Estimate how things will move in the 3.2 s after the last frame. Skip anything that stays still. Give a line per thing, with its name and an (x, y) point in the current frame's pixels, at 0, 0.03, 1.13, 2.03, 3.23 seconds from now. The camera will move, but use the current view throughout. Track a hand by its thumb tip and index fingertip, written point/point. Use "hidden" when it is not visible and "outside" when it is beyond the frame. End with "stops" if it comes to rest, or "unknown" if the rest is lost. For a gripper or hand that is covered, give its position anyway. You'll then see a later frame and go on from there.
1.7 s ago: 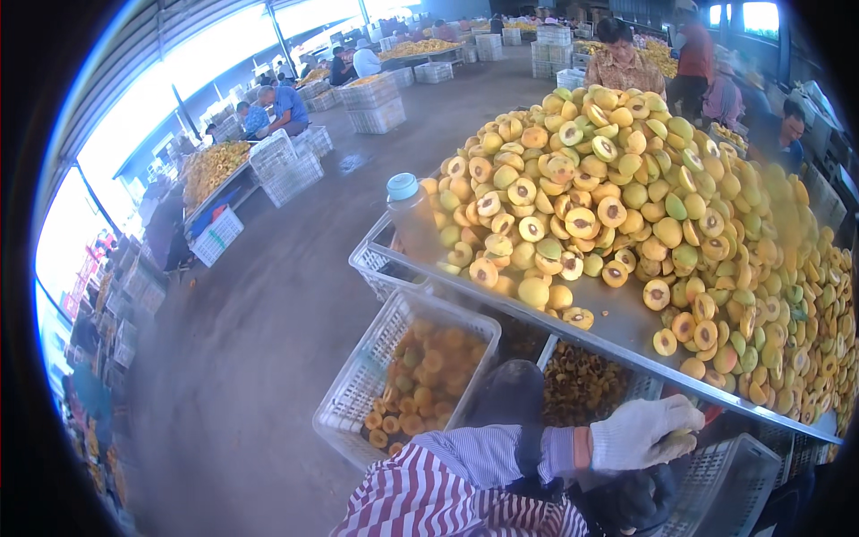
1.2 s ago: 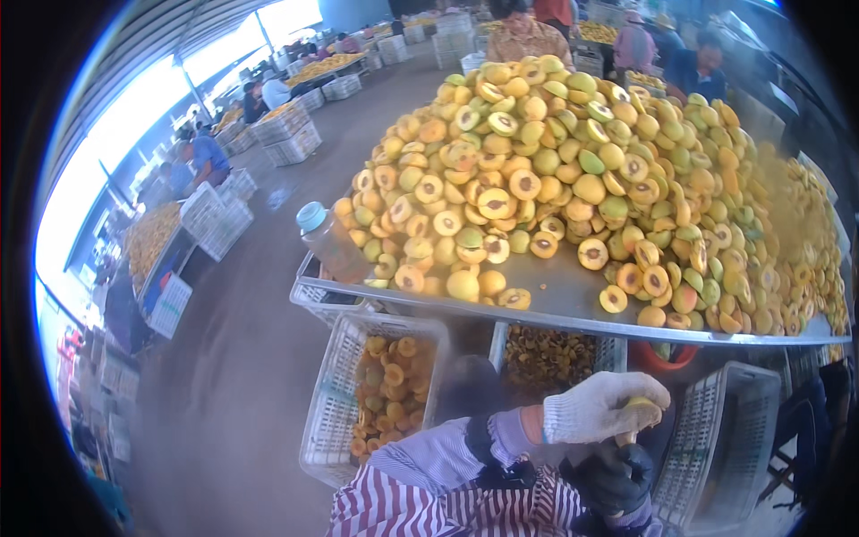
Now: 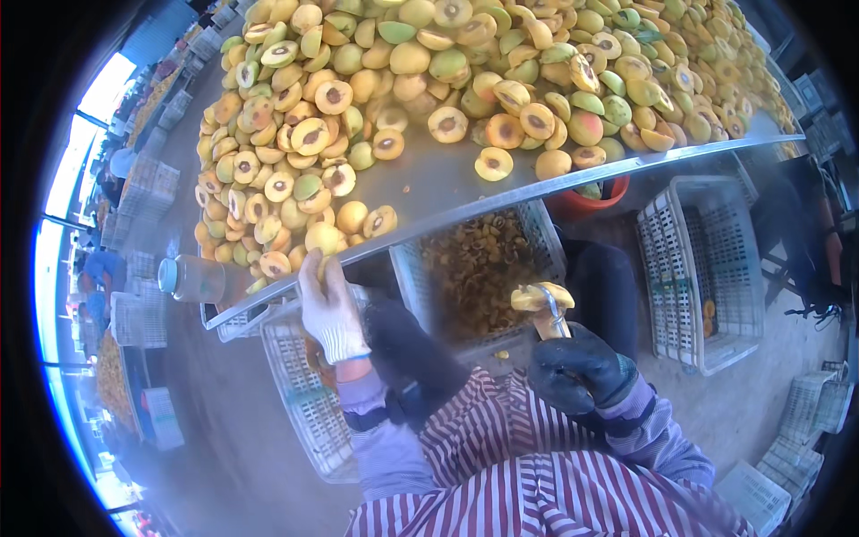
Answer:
pitting knife with wooden handle: (553, 325) (551, 322) (533, 304) (522, 321) (537, 339)
yellow peach half: (494, 164) (494, 164) (535, 243) (523, 248) (524, 313)
left hand: (349, 262)/(338, 253) (346, 262)/(333, 254) (535, 245)/(518, 211) (543, 261)/(515, 224) (483, 294)/(513, 262)
right hand: (535, 348)/(544, 380) (535, 345)/(544, 378) (514, 318)/(512, 324) (509, 340)/(505, 331) (517, 364)/(510, 358)

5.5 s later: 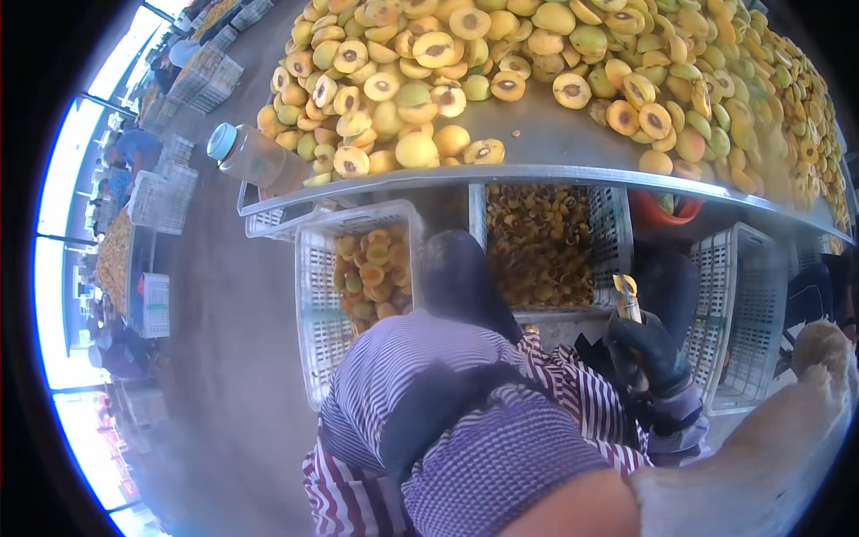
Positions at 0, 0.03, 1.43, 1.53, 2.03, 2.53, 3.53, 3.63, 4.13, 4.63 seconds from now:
pitting knife with wooden handle: (629, 309) (629, 311) (659, 274) (657, 273) (646, 273) (638, 275) (668, 284) (654, 289) (628, 291) (622, 302)
yellow peach half: hidden hidden hidden hidden (514, 123) (550, 168) (645, 261) (648, 255) (588, 226) (626, 258)
pale peach half with dark pit: (483, 153) (483, 153) (491, 163) (540, 158) (618, 150) stops
left hand: (745, 474)/(769, 437) (745, 475)/(769, 440) (474, 132)/(444, 133) (509, 137)/(482, 133) (531, 130)/(505, 111) (539, 143)/(542, 134) (649, 275)/(649, 226) (647, 262)/(645, 218) (596, 211)/(585, 181) (616, 245)/(609, 207)
right hand: (611, 325)/(609, 342) (612, 324)/(609, 342) (659, 272)/(651, 291) (648, 277)/(639, 293) (643, 278)/(631, 294) (626, 278)/(617, 294) (637, 295)/(649, 268) (626, 303)/(639, 274) (600, 314)/(611, 289) (594, 322)/(592, 302)

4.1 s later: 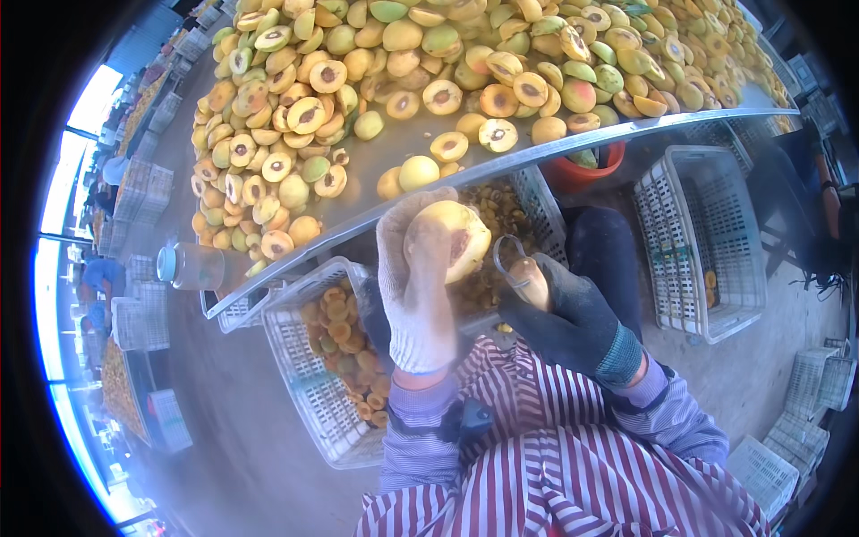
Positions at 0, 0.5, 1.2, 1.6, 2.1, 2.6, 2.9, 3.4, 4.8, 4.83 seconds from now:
pitting knife with wooden handle: (526, 281) (520, 295) (550, 317) (543, 316) (539, 350) hidden hidden hidden (546, 241) (539, 246)
yellow peach half: (450, 240) (487, 259) (545, 252) (556, 265) (526, 253) hidden hidden hidden (317, 270) (320, 275)
left hand: (446, 226)/(437, 197) (458, 257)/(459, 214) (546, 244)/(543, 216) (556, 229)/(554, 229) (480, 200)/(531, 212) (501, 261)/(492, 216) (498, 274)/(494, 230) (488, 285)/(486, 240) (331, 259)/(308, 239) (333, 260)/(311, 239)
right hand: (502, 314)/(510, 284) (494, 326)/(491, 305) (536, 334)/(550, 369) (536, 328)/(563, 365) (545, 380)/(532, 392) (545, 312)/(529, 301) (533, 321)/(538, 283) (538, 307)/(550, 277) (529, 262)/(528, 255) (524, 266)/(521, 258)

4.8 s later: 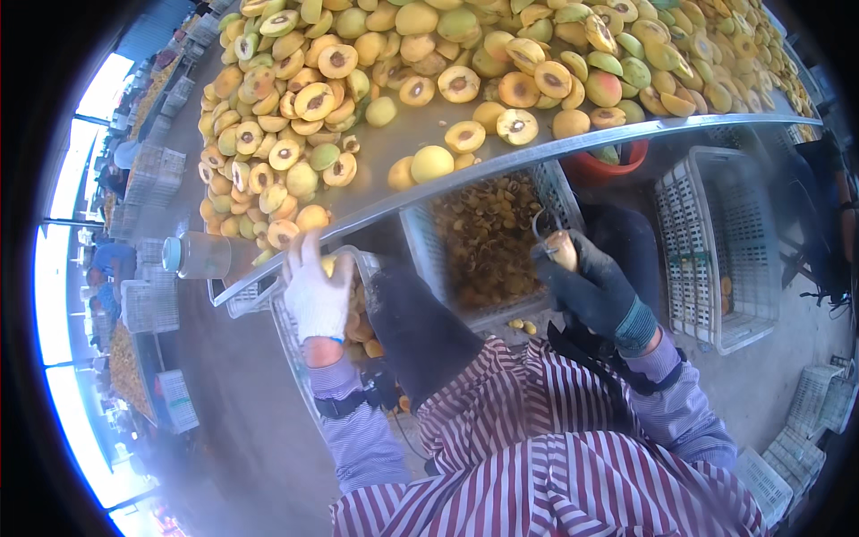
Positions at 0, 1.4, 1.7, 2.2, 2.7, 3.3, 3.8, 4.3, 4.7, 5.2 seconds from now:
pitting knife with wooden handle: (560, 250) (536, 276) (555, 292) (573, 298) (559, 304) (577, 327) (587, 344) (574, 330) (582, 303) (542, 292)
pale yellow peach half: (432, 164) (518, 241) (537, 248) (520, 269) (540, 276) (574, 286) (595, 298) (591, 286) (410, 257) hidden
left hand: (343, 251)/(320, 228) (492, 226)/(510, 196) (524, 235)/(529, 203) (524, 262)/(521, 229) (521, 279)/(525, 234) (587, 283)/(584, 245) (617, 331)/(623, 264) (568, 254)/(597, 236) (363, 236)/(393, 212) (437, 165)/(400, 156)
right hand: (543, 270)/(540, 261) (517, 307)/(527, 280) (530, 321)/(525, 305) (555, 321)/(548, 299) (539, 330)/(529, 321) (565, 344)/(566, 381) (585, 350)/(566, 381) (567, 342)/(557, 375) (581, 320)/(562, 347) (520, 308)/(514, 316)

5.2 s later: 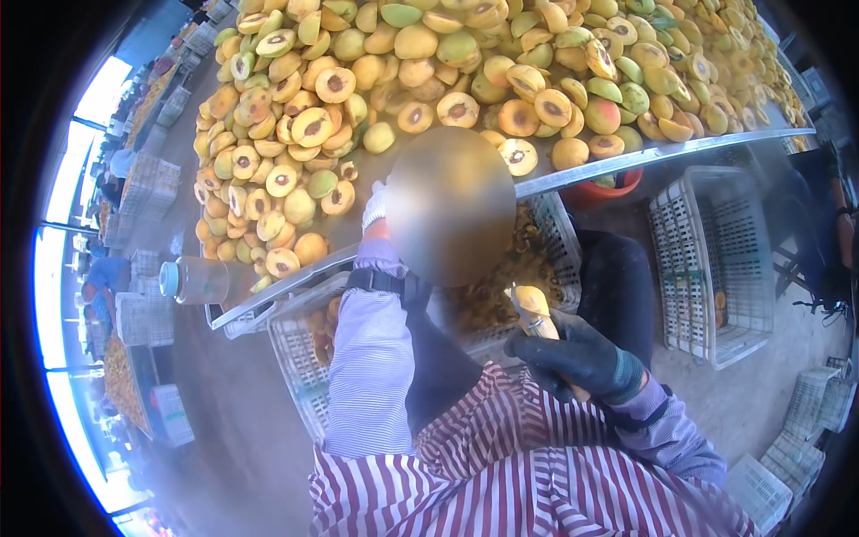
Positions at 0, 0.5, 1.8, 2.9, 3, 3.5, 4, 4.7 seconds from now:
pitting knife with wooden handle: (541, 329) (534, 313) hidden (556, 338) (567, 332) (563, 333) (564, 333) (596, 366)
orange-yellow peach half: hidden hidden (542, 289) (531, 307) (534, 301) (522, 295) (541, 296) (586, 320)
left hand: (434, 194)/(396, 183) (487, 255)/(482, 218) (554, 289)/(551, 246) (516, 272)/(549, 264) (523, 269)/(551, 255) (496, 284)/(523, 253) (543, 309)/(548, 271) (623, 340)/(605, 276)
right hand: (520, 345)/(514, 351) (520, 337)/(513, 307) (536, 347)/(537, 328) (539, 363)/(533, 338) (548, 356)/(542, 331) (545, 361)/(541, 341) (541, 358)/(535, 354) (585, 370)/(600, 415)

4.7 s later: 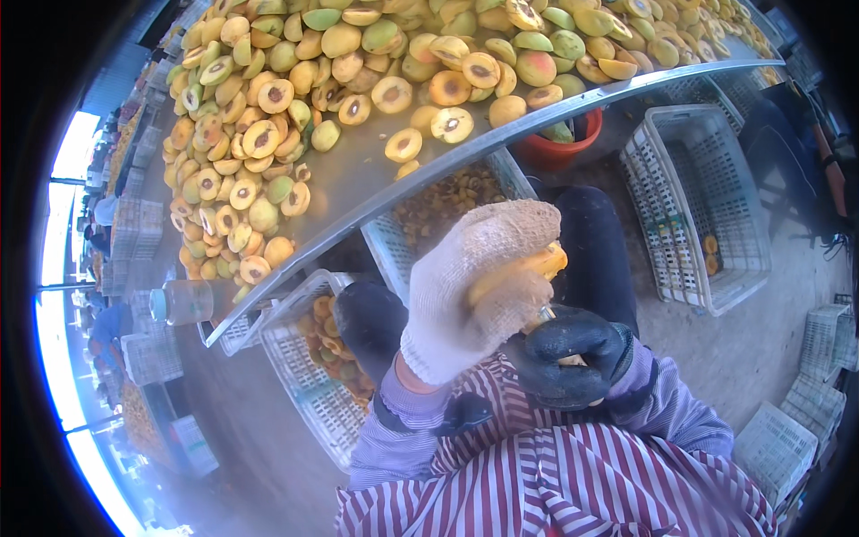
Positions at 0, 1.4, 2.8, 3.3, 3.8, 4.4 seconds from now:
pitting knife with wooden handle: (541, 320) (561, 238) (551, 236) (549, 236) (499, 281) (498, 304)
yellow peach half: hidden hidden (426, 122) (391, 177) (429, 241) (461, 273)
orange-yellow peach half: (507, 111) (507, 111) (435, 159) (435, 144) stops
left hand: (535, 278)/(529, 218) (513, 70)/(492, 40) (430, 133)/(426, 111) (378, 184)/(367, 159) (408, 240)/(412, 210) (430, 278)/(434, 228)
right hand: (528, 325)/(555, 375) (558, 244)/(562, 269) (549, 243)/(544, 267) (540, 241)/(525, 256) (485, 315)/(477, 290) (479, 332)/(467, 319)

